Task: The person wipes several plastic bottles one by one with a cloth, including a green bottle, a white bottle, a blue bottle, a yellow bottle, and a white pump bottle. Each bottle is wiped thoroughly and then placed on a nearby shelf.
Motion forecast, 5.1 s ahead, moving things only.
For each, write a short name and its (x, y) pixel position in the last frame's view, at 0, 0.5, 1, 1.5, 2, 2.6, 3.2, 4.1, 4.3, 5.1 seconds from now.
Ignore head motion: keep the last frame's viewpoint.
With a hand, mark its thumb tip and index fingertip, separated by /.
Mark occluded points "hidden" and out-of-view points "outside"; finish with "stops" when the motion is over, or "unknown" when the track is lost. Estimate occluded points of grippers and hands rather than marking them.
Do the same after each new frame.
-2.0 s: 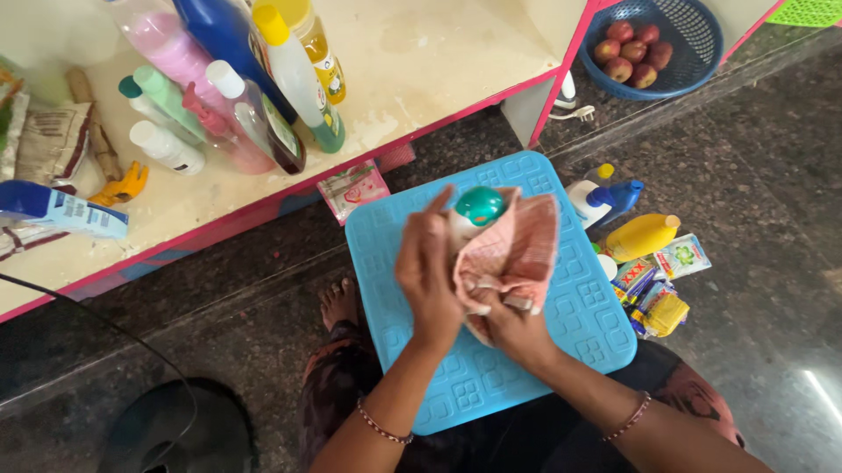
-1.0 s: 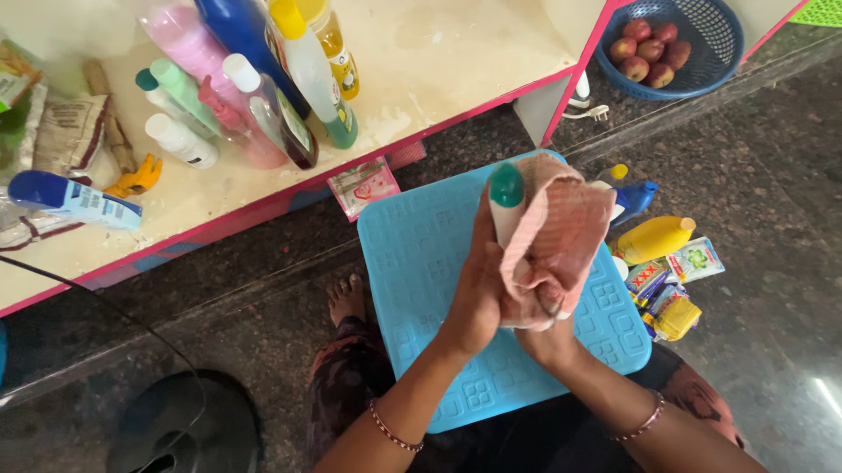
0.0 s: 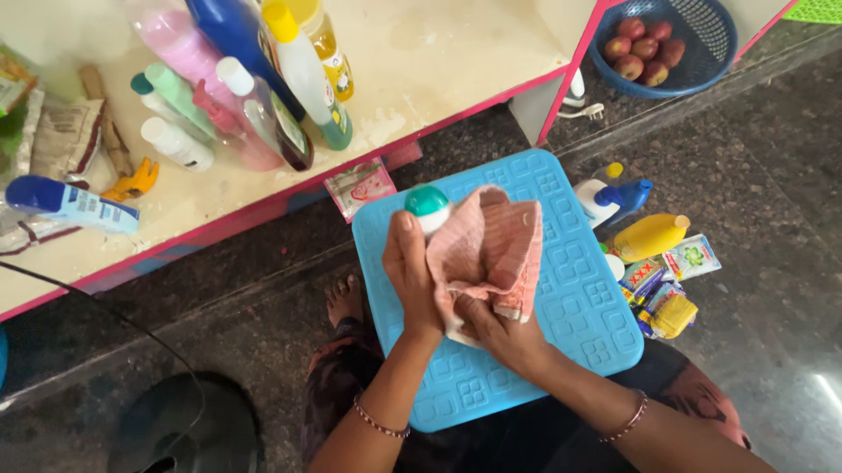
pink cloth: (489, 252) (500, 255) (551, 233) (565, 194) (543, 245) (560, 215) (450, 266) stops
white bottle with green cap: (429, 213) (433, 221) (496, 208) (503, 252) (496, 226) (497, 264) (206, 247) (183, 132) (182, 124) (172, 146)
left hand: (405, 216)/(431, 235) (415, 220)/(432, 213) (487, 259)/(496, 205) (505, 264)/(521, 246) (469, 250)/(499, 246) (518, 287)/(508, 251) (292, 216)/(275, 205) (206, 146)/(179, 147) (211, 142)/(179, 142) (92, 195)/(25, 170)
right hand: (468, 301)/(468, 281) (486, 308)/(483, 289) (493, 277)/(515, 231) (531, 248)/(529, 228) (494, 292)/(491, 269) (523, 270)/(530, 238) (452, 295)/(448, 282) (443, 305)/(443, 283) (441, 307)/(447, 288) (446, 300)/(443, 292)

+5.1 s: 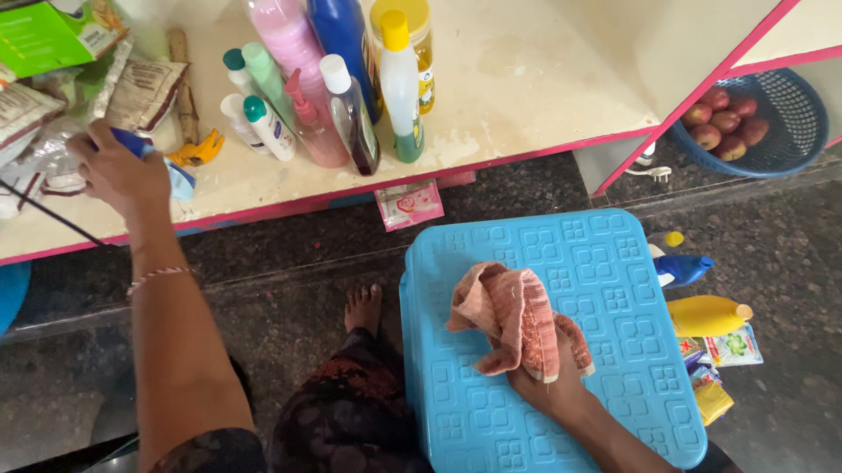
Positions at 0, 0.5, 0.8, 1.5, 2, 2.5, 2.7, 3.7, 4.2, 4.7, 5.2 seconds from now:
pink cloth: (510, 315) (543, 284) (534, 371) (483, 359) (565, 348) (536, 366) (621, 337) (571, 338) (636, 326) (583, 330) (528, 358)
light blue bottle with dark blue cap: (155, 163) (253, 237) (478, 284) (482, 291) (519, 286) (509, 269) (520, 266) (554, 258) (586, 326) (562, 265) (512, 265)
left hand: (161, 160)/(106, 124) (234, 222)/(173, 192) (471, 292)/(459, 242) (415, 262)/(452, 223) (501, 273)/(494, 221) (480, 295)/(478, 240) (572, 332)/(571, 281) (516, 286)/(537, 278) (583, 348)/(587, 299) (537, 305)/(550, 282) (504, 295)/(522, 273)
right hand: (497, 352)/(496, 343) (549, 317)/(552, 274) (494, 433)/(520, 377) (476, 395)/(471, 336) (528, 367)/(565, 269) (498, 403)/(564, 305) (602, 343)/(625, 270) (559, 349)/(607, 289) (588, 339)/(604, 303) (598, 321)/(618, 265) (509, 387)/(561, 307)

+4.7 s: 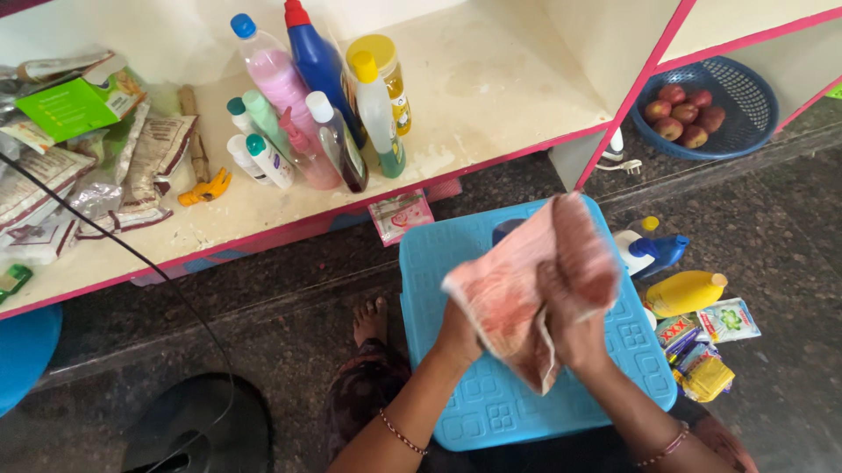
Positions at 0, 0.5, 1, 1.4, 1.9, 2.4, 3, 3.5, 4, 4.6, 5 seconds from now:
pink cloth: (529, 282) (486, 310) (494, 310) (513, 302) (574, 274) (499, 306) (499, 298) (522, 282) (474, 313) (445, 320) (449, 321)
light blue bottle with dark blue cap: (507, 233) (464, 236) (460, 249) (472, 236) (481, 233) (489, 230) (474, 235) (479, 226) (414, 235) (259, 232) (208, 188)
left hand: (491, 268)/(503, 251) (460, 261)/(476, 244) (466, 260)/(469, 233) (497, 268)/(476, 233) (545, 302)/(540, 256) (501, 283)/(514, 272) (479, 261)/(473, 239) (483, 253)/(459, 221) (411, 234)/(382, 205) (263, 226)/(228, 226) (214, 187)/(176, 182)
right hand: (537, 271)/(551, 226) (475, 337)/(506, 264) (491, 328)/(485, 308) (501, 298)/(522, 246) (572, 270)/(575, 231) (510, 299)/(530, 249) (489, 316)/(485, 299) (527, 268)/(517, 252) (450, 334)/(470, 263) (445, 339)/(454, 292) (444, 336)/(457, 288)

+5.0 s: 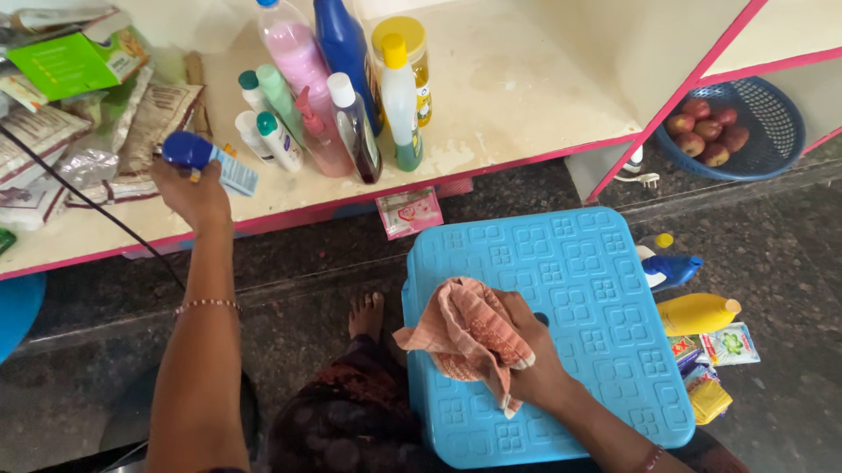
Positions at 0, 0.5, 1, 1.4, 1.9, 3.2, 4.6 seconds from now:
pink cloth: (467, 335) (471, 326) (473, 323) (615, 310) (668, 315) (608, 331) (579, 282)
light blue bottle with dark blue cap: (212, 163) (226, 139) stops
large yellow bottle: (697, 313) (697, 313) (697, 313) (697, 313) (697, 313) (697, 313) (755, 296)
left hand: (218, 163)/(178, 153) (219, 152)/(194, 113) (204, 149)/(171, 131) (456, 227)/(458, 218) (629, 330)/(610, 277) (587, 290)/(582, 281) (552, 261)/(544, 243)
right hand: (461, 351)/(478, 300) (463, 347)/(480, 296) (474, 332)/(484, 291) (705, 286)/(594, 255) (668, 354)/(678, 273) (819, 301)/(812, 283) (786, 285)/(816, 277)

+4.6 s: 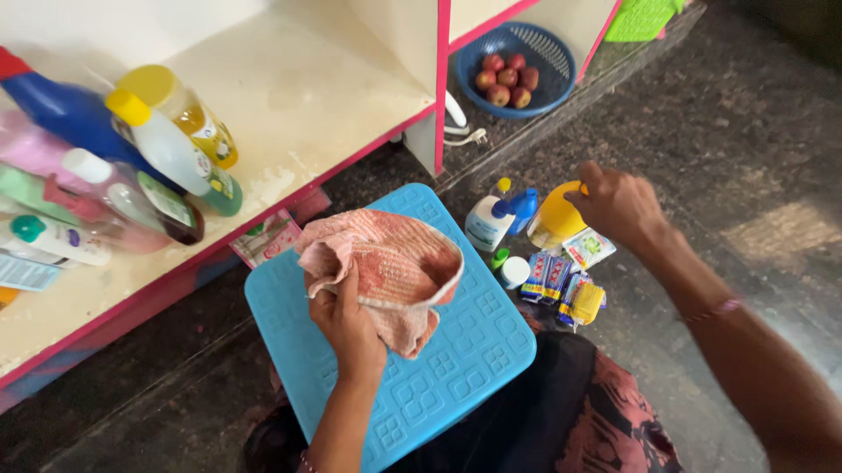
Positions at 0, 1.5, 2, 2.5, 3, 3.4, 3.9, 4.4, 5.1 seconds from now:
pink cloth: (384, 269) (323, 272) (321, 278) (322, 274) (312, 272) (316, 271) (342, 269) (368, 267) (357, 270)
large yellow bottle: (559, 214) (374, 343) (374, 343) (374, 343) (383, 343) (396, 324) (408, 319) (429, 322) (426, 305)
yellow bottle cap: hidden hidden hidden hidden (373, 308) (360, 317) (357, 350) (396, 353) (374, 337)
left hand: (348, 262)/(342, 247) (281, 278)/(277, 256) (273, 279)/(279, 257) (284, 271)/(275, 256) (321, 299)/(313, 258) (332, 394)/(343, 275) (424, 395)/(357, 274) (429, 387)/(369, 284) (429, 388)/(371, 281)
right hand: (569, 198)/(586, 183) outside outside outside (376, 340)/(363, 285) (377, 350)/(354, 288) (403, 382)/(320, 320) (446, 396)/(374, 334) (421, 377)/(349, 336)

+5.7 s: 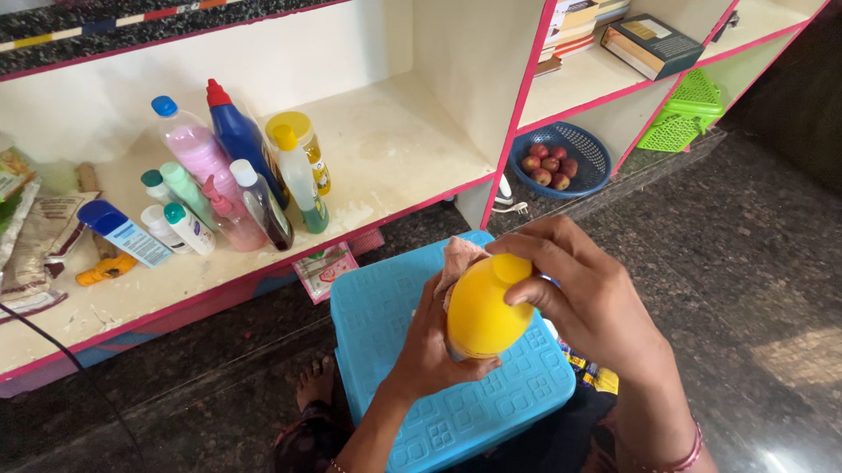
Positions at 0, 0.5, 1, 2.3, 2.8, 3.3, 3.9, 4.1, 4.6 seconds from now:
pink cloth: (458, 260) (451, 257) (455, 257) (387, 292) (420, 254) (441, 287) (492, 273) (501, 231) (484, 281)
large yellow bottle: (487, 310) (481, 306) (484, 308) (461, 272) (466, 277) (458, 297) (475, 302) (471, 305) (465, 279)
yellow bottle cap: (512, 268) (505, 259) (509, 263) (450, 213) (471, 213) (477, 195) (467, 193) (467, 205) (465, 235)
left hand: (498, 362)/(469, 268) (499, 355)/(466, 269) (499, 355)/(464, 269) (362, 287)/(364, 251) (453, 332)/(434, 258) (393, 340)/(430, 284) (534, 300)/(472, 245) (546, 264)/(499, 210) (524, 307)/(484, 266)
right hand: (510, 289)/(499, 246) (490, 282)/(502, 238) (502, 287)/(507, 232) (434, 343)/(499, 260) (433, 349)/(492, 263) (458, 371)/(465, 295) (500, 348)/(493, 296) (475, 353)/(500, 271) (455, 348)/(490, 275)

